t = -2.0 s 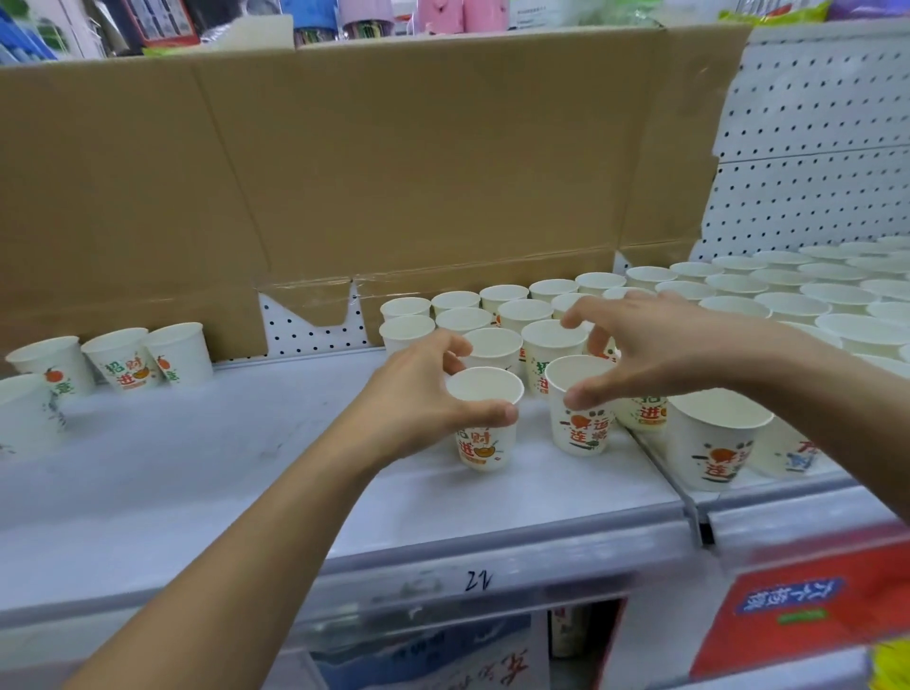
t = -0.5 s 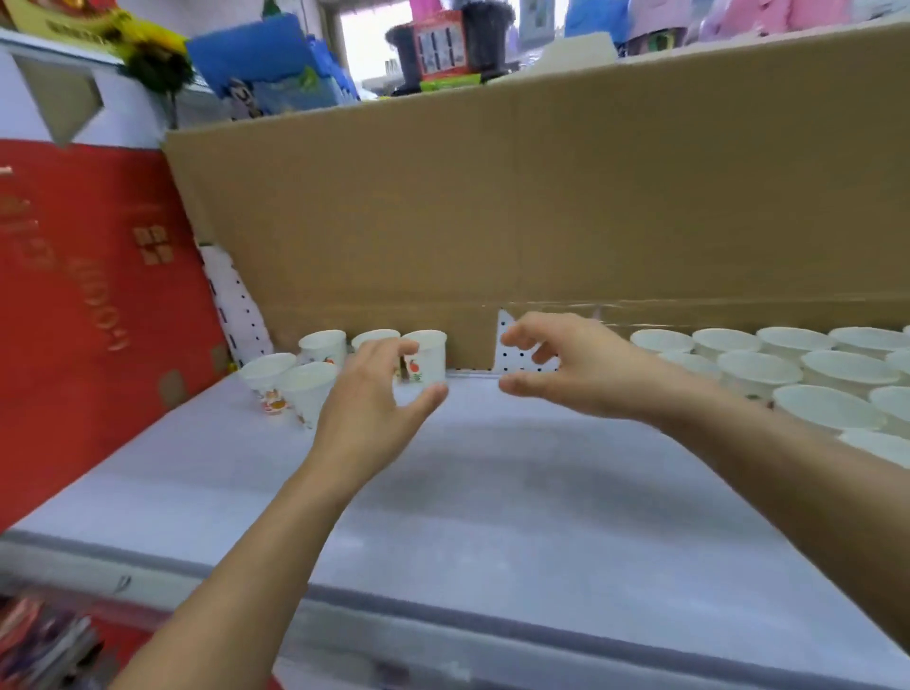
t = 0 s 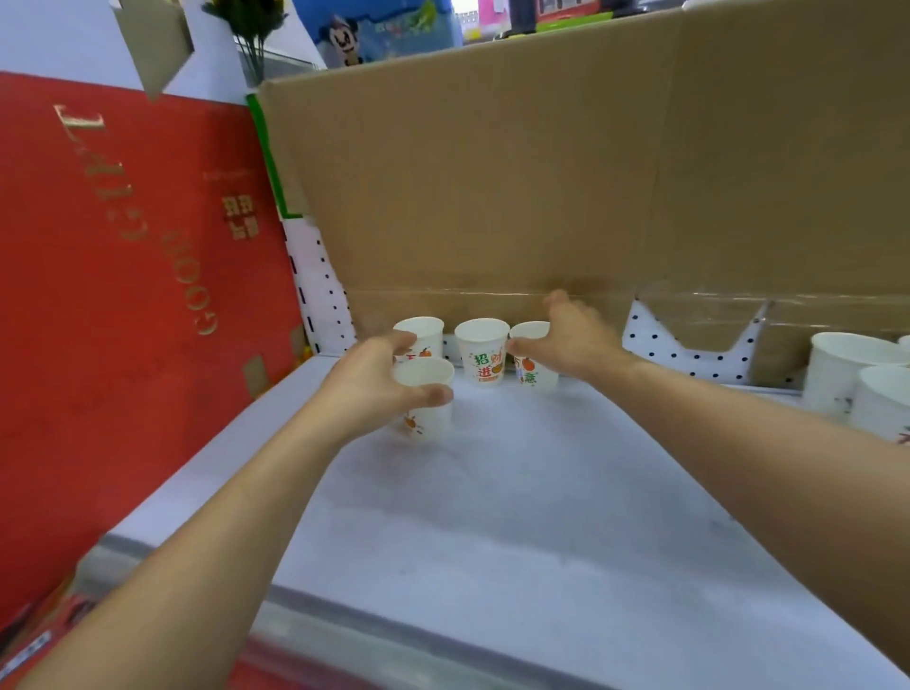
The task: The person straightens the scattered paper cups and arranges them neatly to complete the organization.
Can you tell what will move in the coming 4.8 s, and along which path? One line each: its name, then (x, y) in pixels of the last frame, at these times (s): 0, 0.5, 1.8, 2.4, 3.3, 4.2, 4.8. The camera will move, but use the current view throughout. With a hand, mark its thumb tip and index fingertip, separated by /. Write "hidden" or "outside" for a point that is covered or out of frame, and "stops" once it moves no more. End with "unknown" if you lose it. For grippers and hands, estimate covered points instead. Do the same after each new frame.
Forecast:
white paper cup with green and red lettering: (425, 398) (463, 415) outside outside outside stops
white paper cup with orange fruit print: (533, 356) (562, 397) outside outside hidden hidden hidden
white paper cup with green and red lettering: (361, 368) (361, 368) (361, 368) (361, 368) (361, 368) (380, 378) (448, 409)
white paper cup with green and red lettering: (482, 350) (482, 350) (482, 350) (482, 350) (482, 350) (473, 351) (504, 376)
left hand: (452, 387)/(413, 331) (489, 410)/(461, 356) outside outside outside (392, 371)/(366, 323) (466, 399)/(448, 355)
right hand: (507, 344)/(548, 309) (548, 370)/(566, 332) outside unknown

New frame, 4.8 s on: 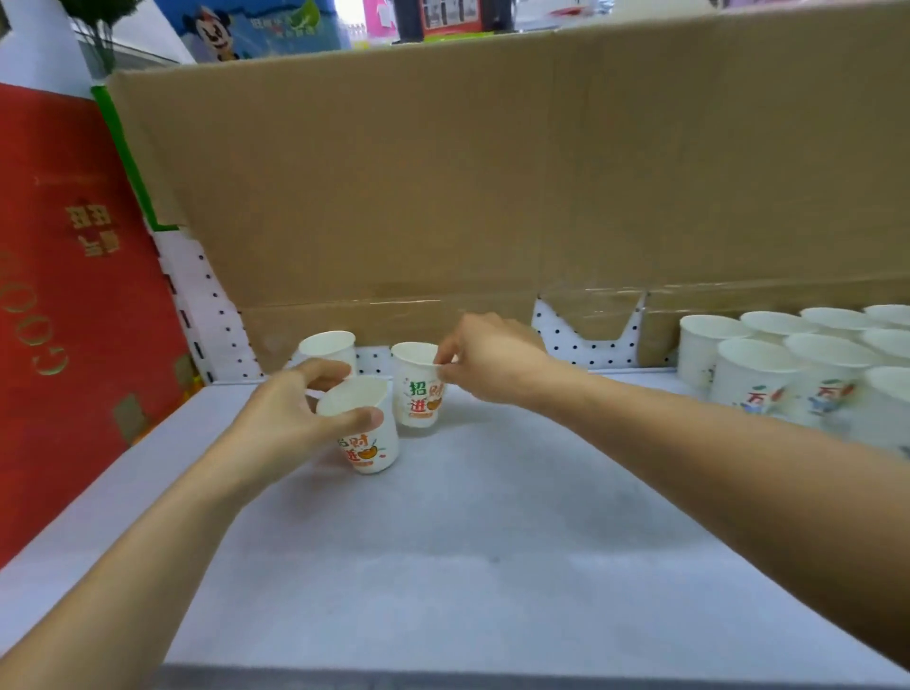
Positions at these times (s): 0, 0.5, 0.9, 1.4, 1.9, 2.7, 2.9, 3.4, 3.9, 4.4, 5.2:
white paper cup with green and red lettering: (363, 425) (634, 434) (716, 446) (855, 495) outside outside outside outside outside (895, 459) (889, 453)
white paper cup with green and red lettering: (418, 384) (782, 453) (828, 439) (855, 407) stops
white paper cup with orange fruit print: (328, 354) (328, 354) (328, 354) (328, 354) (328, 354) (336, 363) (438, 368) outside outside outside outside
left hand: (380, 412)/(357, 369) (678, 425)/(631, 361) (780, 439)/(706, 365) outside/(850, 401) outside/(890, 386) (333, 365)/(331, 351) (432, 367)/(421, 385) outside outside outside outside
right hand: (449, 363)/(437, 368) (835, 442)/(817, 439) (876, 436)/(900, 438) outside outside (750, 354)/(719, 340) (816, 365)/(783, 346) outside outside outside outside

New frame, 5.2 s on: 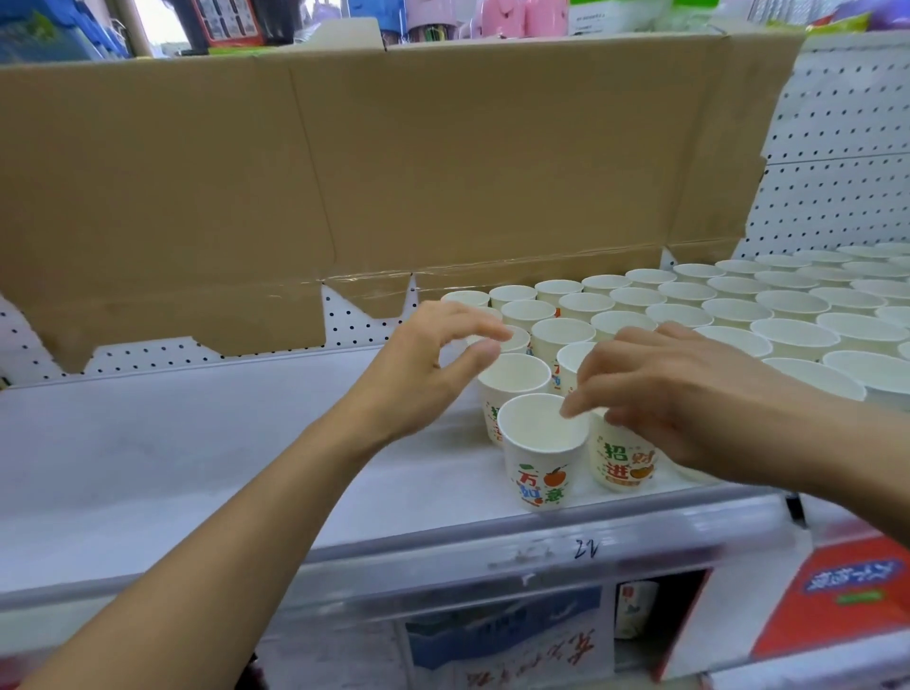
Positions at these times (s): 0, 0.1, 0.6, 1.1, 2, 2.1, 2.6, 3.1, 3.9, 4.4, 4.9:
white paper cup with orange fruit print: (707, 437) (707, 437) (707, 437) (707, 437) (707, 437) (707, 437) (722, 429) (714, 425) (746, 430) stops
white paper cup with orange fruit print: (542, 451) (542, 451) (544, 445) (539, 447) (539, 447) (539, 447) (551, 452) (557, 449) (715, 485) (715, 485) (607, 461)
left hand: (492, 340)/(511, 332) (494, 372)/(518, 370) (539, 448)/(539, 448) (532, 360)/(495, 304) (487, 303)/(487, 309) (510, 325)/(506, 313) (591, 397)/(509, 339) (601, 446)/(512, 355) (702, 489)/(616, 414) (658, 673)/(616, 618) (578, 419)/(491, 378)
right hand: (609, 430)/(568, 423) (605, 409)/(580, 403) (640, 441)/(638, 439) (674, 439)/(634, 401) (669, 358)/(628, 351) (694, 368)/(643, 363) (747, 375)/(705, 382) (746, 426)/(730, 416) outside/(903, 354) outside (723, 432)/(675, 392)

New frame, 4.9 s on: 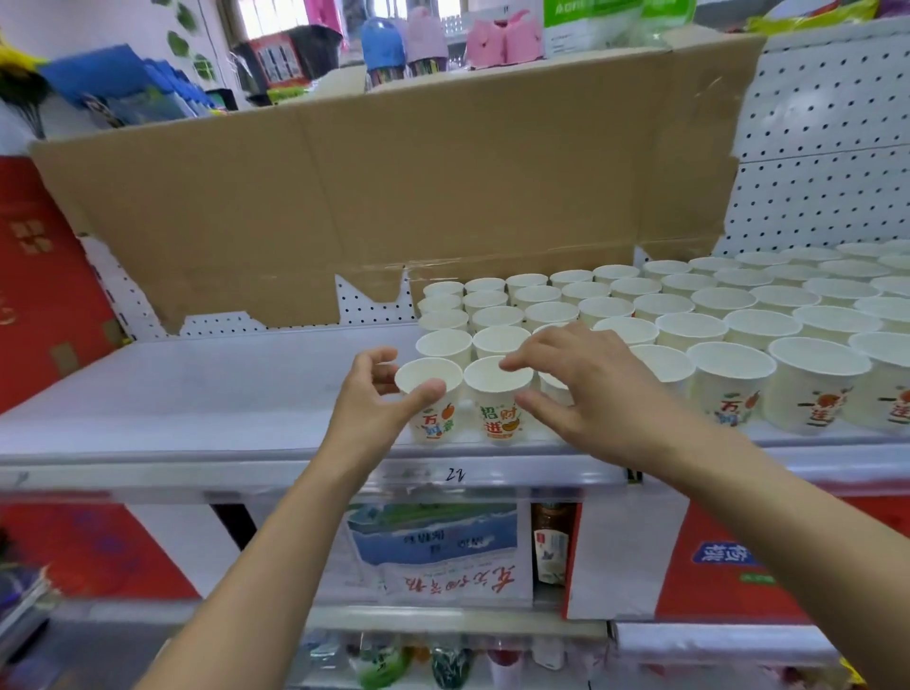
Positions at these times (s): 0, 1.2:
left hand: (440, 375)/(396, 345) (449, 405)/(437, 370)

